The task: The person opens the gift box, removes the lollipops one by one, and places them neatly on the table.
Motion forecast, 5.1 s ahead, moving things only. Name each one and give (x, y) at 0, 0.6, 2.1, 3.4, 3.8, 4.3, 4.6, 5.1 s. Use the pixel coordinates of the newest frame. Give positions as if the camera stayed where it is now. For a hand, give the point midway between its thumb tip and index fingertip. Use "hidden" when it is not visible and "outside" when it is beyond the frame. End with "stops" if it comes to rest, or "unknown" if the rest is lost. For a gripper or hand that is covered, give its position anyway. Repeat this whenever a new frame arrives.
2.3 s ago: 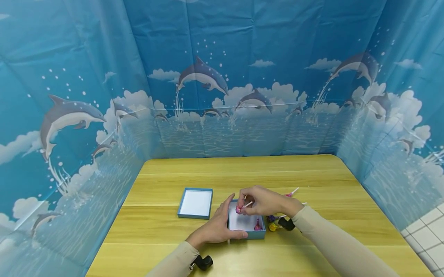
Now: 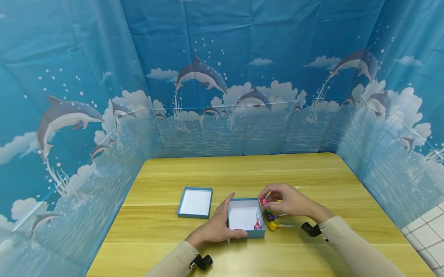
pink lollipop: (264, 202) (278, 204) (295, 218) (295, 221) (295, 221) (295, 221) (295, 221) hidden
right hand: (268, 203) (282, 205) (300, 218) (297, 215) (286, 214) (271, 213) (262, 213) (255, 222)

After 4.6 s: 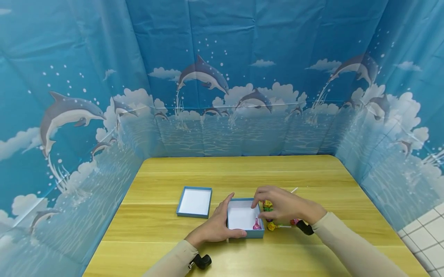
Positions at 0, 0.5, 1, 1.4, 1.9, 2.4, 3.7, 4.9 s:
pink lollipop: (256, 225) (256, 225) (254, 224) (252, 224) (249, 223) (248, 218) (254, 215) (286, 217)
right hand: (262, 214) (254, 222) (259, 229) (260, 229) (255, 225) (253, 220) (257, 217) (290, 218)

